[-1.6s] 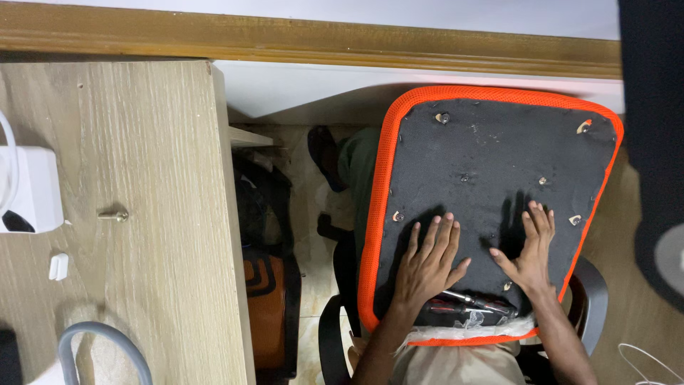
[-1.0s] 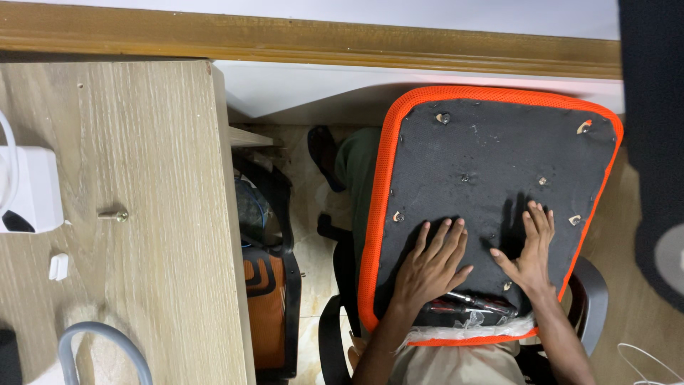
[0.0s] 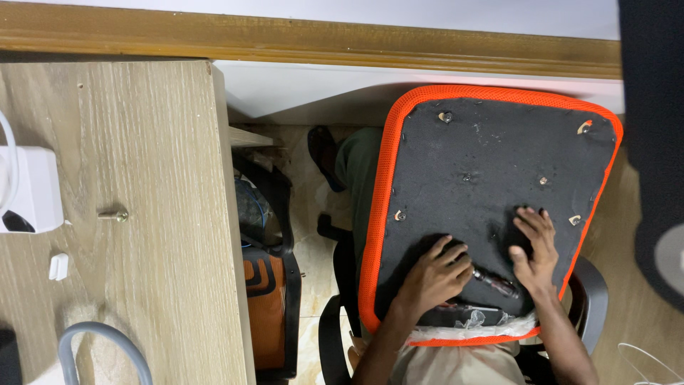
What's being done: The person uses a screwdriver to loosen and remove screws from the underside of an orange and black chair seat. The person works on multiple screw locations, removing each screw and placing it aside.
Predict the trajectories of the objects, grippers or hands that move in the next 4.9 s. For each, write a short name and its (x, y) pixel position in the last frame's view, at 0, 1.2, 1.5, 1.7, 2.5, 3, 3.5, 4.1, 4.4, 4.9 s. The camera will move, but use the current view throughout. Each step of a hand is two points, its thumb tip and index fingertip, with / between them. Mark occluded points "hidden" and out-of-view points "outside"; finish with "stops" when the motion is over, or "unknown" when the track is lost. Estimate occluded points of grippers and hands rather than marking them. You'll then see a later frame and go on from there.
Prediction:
large screwdriver with dark red handle and silver cap: (489, 279) (556, 214) (548, 217) (544, 219) (524, 229) (521, 219) (529, 209) (501, 211) (496, 212) (518, 201)
left hand: (465, 272)/(466, 267) (469, 199)/(474, 184) (469, 193)/(475, 178) (463, 193)/(470, 175) (454, 198)/(461, 180) (471, 192)/(477, 179) (468, 189)/(476, 178) (457, 192)/(459, 180) (456, 193)/(463, 178) (472, 186)/(471, 176)
right hand: (511, 246)/(518, 221) (580, 235)/(593, 217) (560, 244)/(581, 221) (554, 250)/(579, 224) (531, 253)/(552, 224) (504, 230)/(530, 204) (498, 204)/(511, 184) (464, 191)/(467, 184) (463, 191)/(464, 183) (475, 187)/(485, 177)

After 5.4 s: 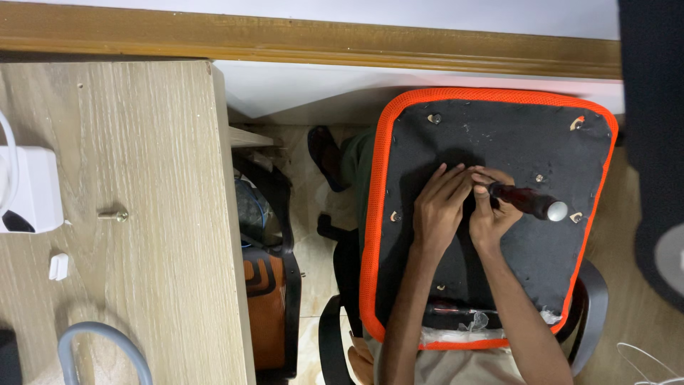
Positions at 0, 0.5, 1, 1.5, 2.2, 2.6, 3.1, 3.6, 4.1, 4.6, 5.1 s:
large screwdriver with dark red handle and silver cap: (518, 198) (529, 199) (520, 196) (513, 199) (523, 205) (527, 203) (526, 206) (520, 212) (530, 209) (519, 211) (521, 208)

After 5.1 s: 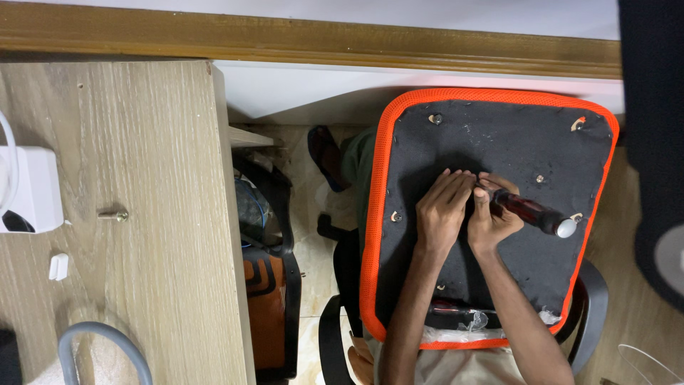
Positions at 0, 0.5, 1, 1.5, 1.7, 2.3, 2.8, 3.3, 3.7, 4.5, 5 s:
large screwdriver with dark red handle and silver cap: (523, 209) (509, 210) (520, 207) (516, 208) (517, 207) (516, 210) (521, 210) (524, 209) (527, 214) (510, 221) (507, 204)
right hand: (478, 187)/(485, 182) (474, 188)/(474, 182) (477, 187)/(485, 183) (477, 189)/(479, 182) (477, 188)/(482, 181) (478, 187)/(483, 180) (476, 187)/(479, 182) (478, 188)/(479, 181) (480, 186)/(480, 185) (474, 189)/(469, 181) (474, 185)/(483, 180)

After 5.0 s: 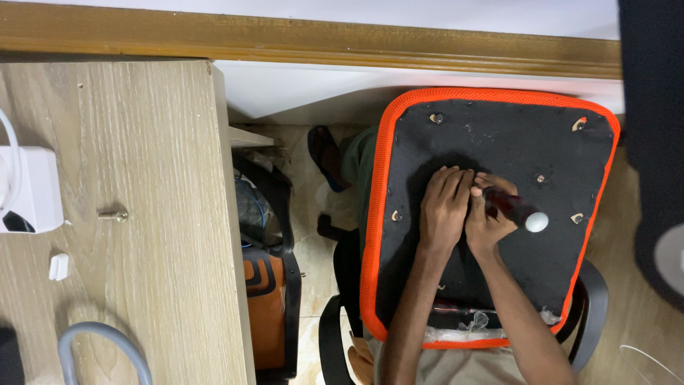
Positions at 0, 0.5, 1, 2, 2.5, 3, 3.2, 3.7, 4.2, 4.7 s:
large screwdriver with dark red handle and silver cap: (508, 204) (514, 203) (504, 210) (517, 212) (524, 213) (524, 210) (529, 212) (525, 215) (536, 206) (534, 208)
right hand: (474, 185)/(483, 180) (476, 184)/(477, 180) (478, 188)/(482, 187) (480, 189)/(483, 185) stops

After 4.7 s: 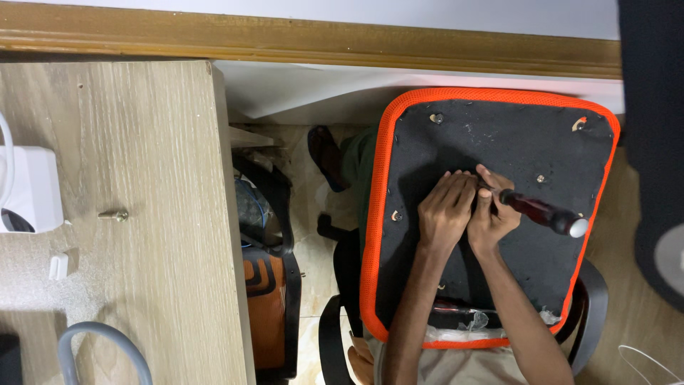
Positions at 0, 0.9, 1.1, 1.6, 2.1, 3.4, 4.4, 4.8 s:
large screwdriver with dark red handle and silver cap: (531, 209) (513, 209) (511, 210) (503, 212) (519, 212) (520, 214) (520, 212) (525, 212)
right hand: (481, 186)/(481, 172) (475, 185)/(480, 184) (475, 186)/(479, 184) (475, 189)/(485, 180) (480, 190)/(485, 187) (482, 188)/(476, 179) stops

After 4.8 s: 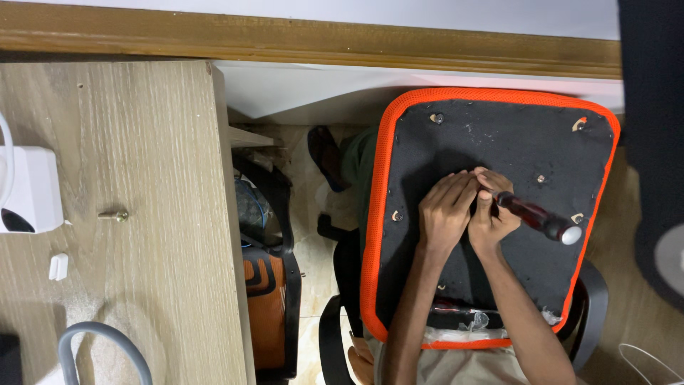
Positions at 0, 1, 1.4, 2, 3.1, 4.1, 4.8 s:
large screwdriver with dark red handle and silver cap: (527, 213) (524, 213) (527, 207) (524, 220) hidden (516, 223) (521, 213)
left hand: (475, 184)/(476, 177) (468, 188)/(477, 177) (469, 184)/(474, 176) (466, 188)/(476, 174) (455, 195)/(465, 182) (462, 188)/(469, 174) (469, 188)/(471, 174)

